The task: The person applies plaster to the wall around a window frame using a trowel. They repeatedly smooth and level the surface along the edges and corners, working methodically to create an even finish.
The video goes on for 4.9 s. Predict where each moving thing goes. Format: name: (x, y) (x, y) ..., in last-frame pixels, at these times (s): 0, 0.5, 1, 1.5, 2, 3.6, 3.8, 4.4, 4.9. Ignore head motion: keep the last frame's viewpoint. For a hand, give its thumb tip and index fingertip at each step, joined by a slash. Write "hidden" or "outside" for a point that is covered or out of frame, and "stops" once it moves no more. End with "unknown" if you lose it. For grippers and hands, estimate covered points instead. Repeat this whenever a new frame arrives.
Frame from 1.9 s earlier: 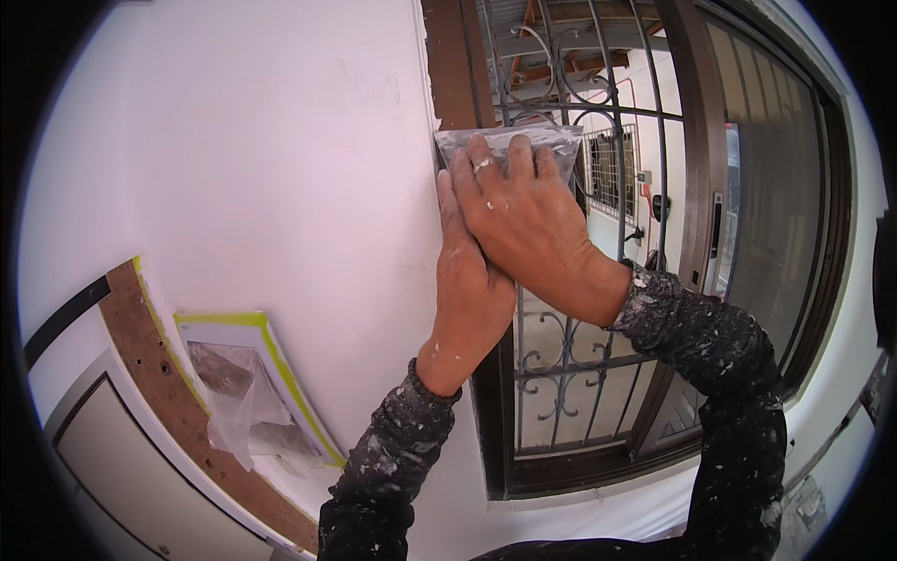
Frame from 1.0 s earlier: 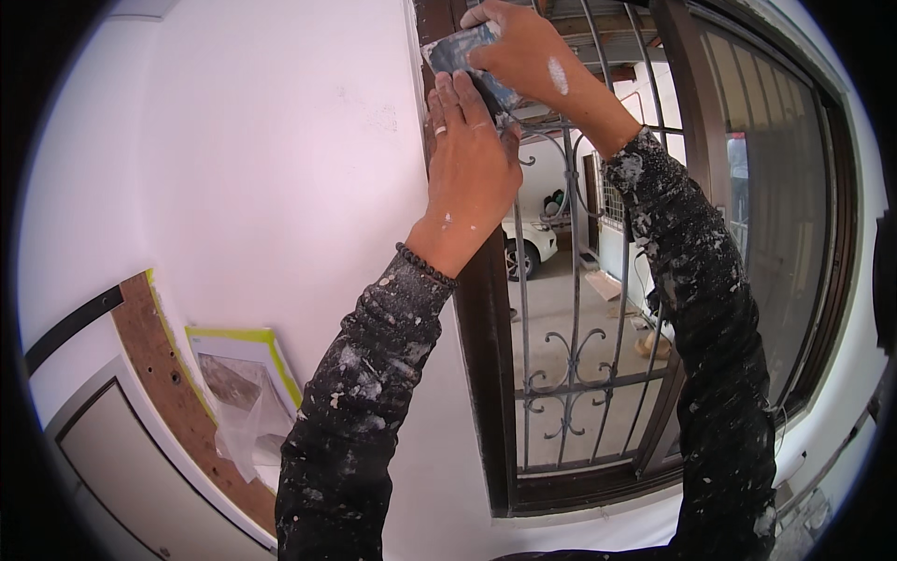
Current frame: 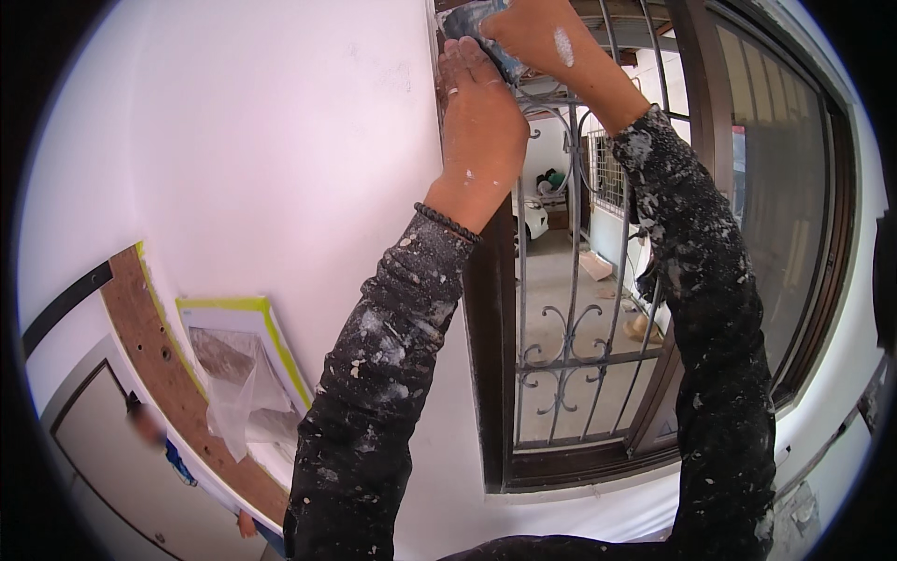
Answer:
plaster-stained metal trowel blade: (485, 36) (495, 45) (473, 44) (480, 47) (479, 64) (490, 69) (498, 69) (499, 108) (497, 107)
left hand: (502, 103)/(462, 43) (494, 104)/(466, 48) (492, 103)/(467, 49) (495, 113)/(471, 53) (493, 134)/(474, 74) (501, 132)/(466, 77) (504, 134)/(472, 78) (511, 175)/(474, 111) (514, 177)/(477, 117)
right hand: (494, 11)/outside (494, 40)/(486, 25) (474, 21)/(464, 3) (472, 23)/(463, 10) (485, 39)/(472, 19) (484, 48)/(467, 33) (496, 53)/(482, 40) (508, 91)/(486, 69) (508, 100)/(494, 82)

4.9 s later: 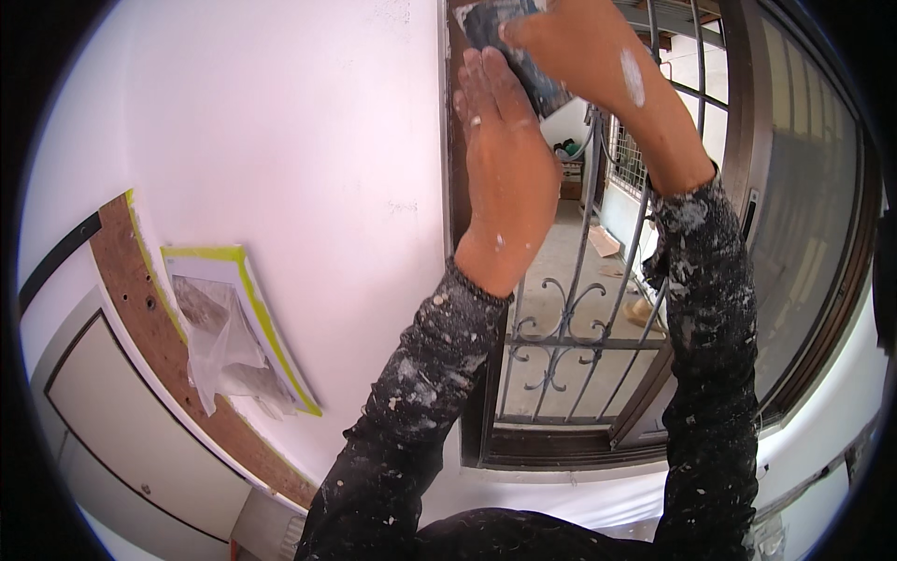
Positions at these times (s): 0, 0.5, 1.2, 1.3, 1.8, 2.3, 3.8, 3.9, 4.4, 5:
plaster-stained metal trowel blade: (513, 48) (507, 46) (513, 67) (511, 82) (523, 70) (490, 29) (493, 61) (507, 63) (503, 120) (522, 332)
left hand: (526, 130)/(487, 56) (516, 134)/(483, 62) (522, 165)/(485, 84) (521, 173)/(484, 93) (549, 197)/(502, 126) (554, 204)/(475, 139) (549, 310)/(496, 249) (547, 312)/(494, 252) (543, 336)/(495, 278) (479, 304)/(451, 257)
right hand: (526, 40)/(512, 22) (515, 38)/(495, 14) (521, 57)/(504, 20) (521, 66)/(503, 30) (524, 45)/(523, 19) outside (507, 25)/(524, 1) (501, 31)/(516, 4) (499, 89)/(507, 54) (548, 320)/(548, 284)

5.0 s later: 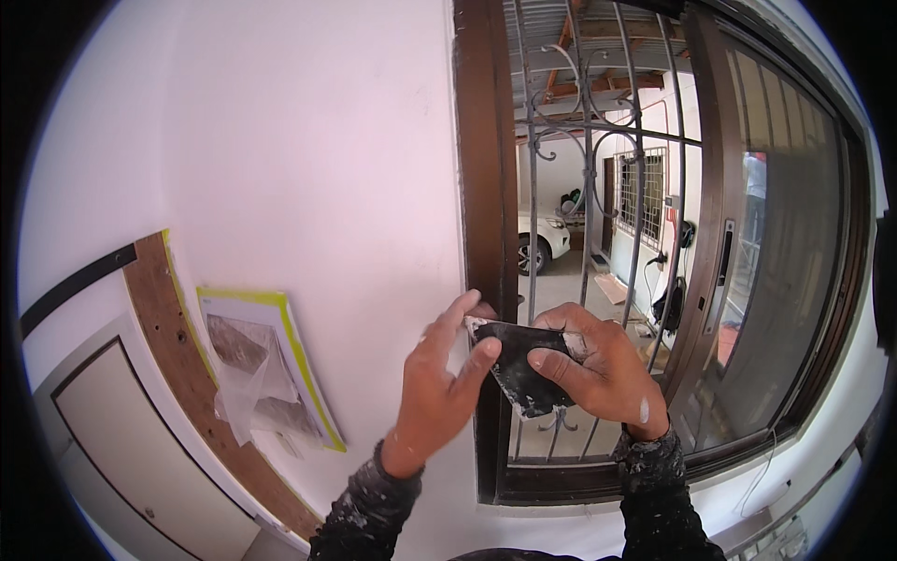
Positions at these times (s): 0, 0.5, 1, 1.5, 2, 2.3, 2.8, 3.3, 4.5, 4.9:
plaster-stained metal trowel blade: (524, 362) (546, 205) (493, 37) (483, 26) (489, 25) (493, 25) stops
left hand: (489, 341)/(467, 305) (497, 124)/(497, 128) (431, 60)/(414, 33) (476, 79)/(464, 48) (486, 82)/(464, 46) (487, 83)/(463, 46) (478, 77)/(446, 46) (491, 88)/(468, 49) unknown
right hand: (544, 350)/(543, 323) (553, 203)/(550, 181) (503, 28)/(512, 13) (506, 21)/(517, 17) (510, 11)/(522, 13) (522, 7)/(530, 12) outside (510, 8)/(522, 9) outside (489, 2)/outside

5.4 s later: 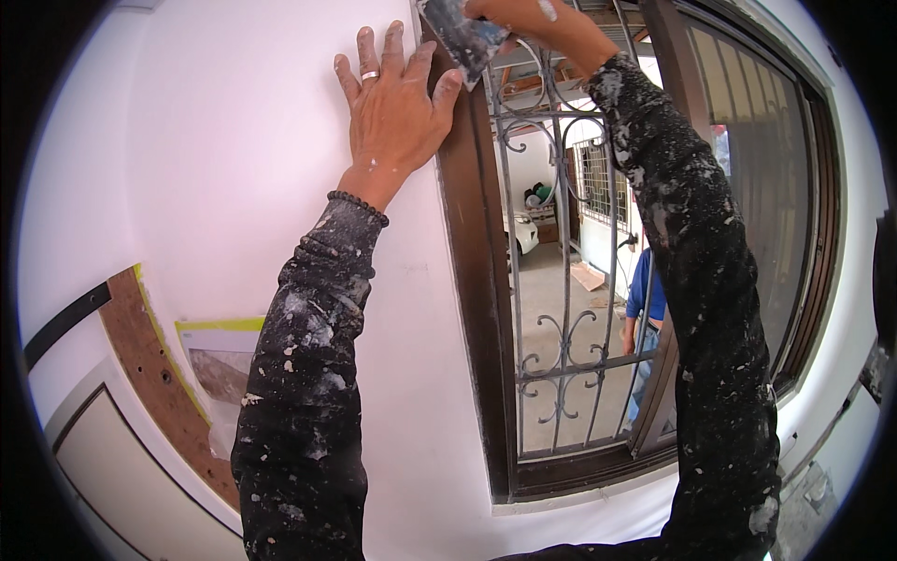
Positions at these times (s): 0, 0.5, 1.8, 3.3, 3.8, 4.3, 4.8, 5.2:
plaster-stained metal trowel blade: (462, 34) (447, 28) (446, 27) (439, 13) (438, 17) (471, 34) (488, 57) (538, 33)
right hand: (466, 1)/outside outside outside outside outside (474, 4)/outside (475, 32)/outside (558, 6)/(542, 2)

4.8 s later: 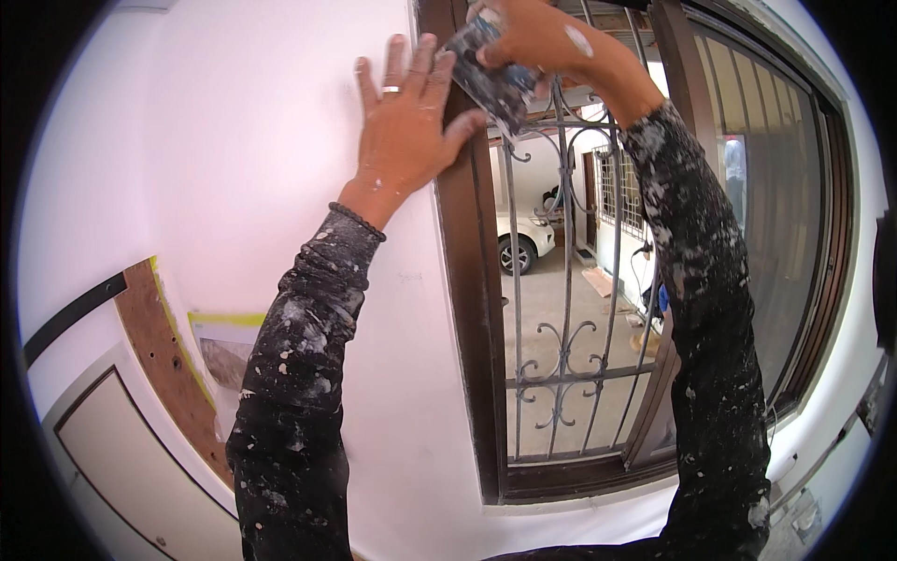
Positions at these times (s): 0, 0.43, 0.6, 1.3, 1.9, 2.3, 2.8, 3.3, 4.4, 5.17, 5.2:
plaster-stained metal trowel blade: (491, 73) (533, 54) (542, 54) (489, 73) (494, 108) (470, 41) (507, 68) (496, 144) (513, 256) (527, 355) (525, 347)
left hand: (478, 113)/(447, 49) (472, 58)/outside (468, 47)/outside (407, 47)/(366, 18) (397, 45)/(374, 15) (310, 234)/(310, 210) (458, 539)/(456, 535) (452, 551)/(451, 552) outside outside outside
right hand: (476, 48)/(468, 12) (550, 28)/(541, 19) (530, 54)/(514, 61) (486, 79)/(495, 88) (497, 105)/(492, 94) (470, 20)/(491, 27) (500, 82)/(502, 92) (494, 163)/(510, 182) (510, 286)/(513, 288) (525, 359)/(531, 328) (527, 365)/(529, 329)

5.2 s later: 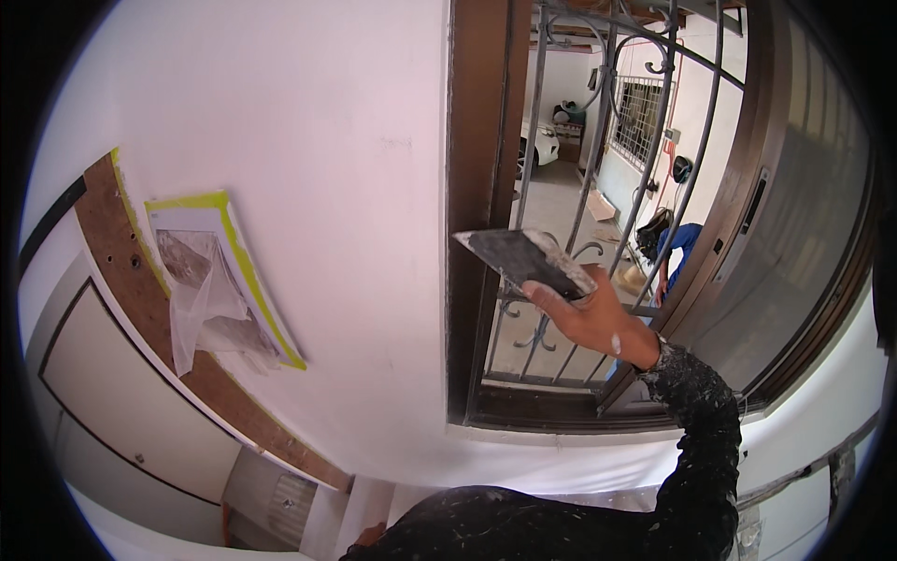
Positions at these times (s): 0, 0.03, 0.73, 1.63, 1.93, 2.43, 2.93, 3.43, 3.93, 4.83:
plaster-stained metal trowel blade: (527, 262) (527, 252) (582, 145) (509, 270) (495, 373) (486, 412) (485, 423) (491, 463) (490, 481) (527, 439)
left hand: (390, 524)/(384, 528) (387, 523)/(381, 530) (371, 512)/(368, 518) (376, 531)/(381, 526) (378, 540)/(378, 543) (383, 545)/(379, 543) (377, 540)/(372, 539) (393, 537)/(391, 526) (467, 481)/(467, 484) (497, 468)/(494, 456)
right hand: (526, 268)/(536, 230) (527, 275)/(535, 231) (579, 192)/(581, 152) (516, 303)/(516, 289) (507, 397)/(497, 373) (506, 420)/(496, 406) (508, 433)/(499, 422) (507, 470)/(500, 462) (494, 497)/(497, 491) (520, 452)/(515, 452)

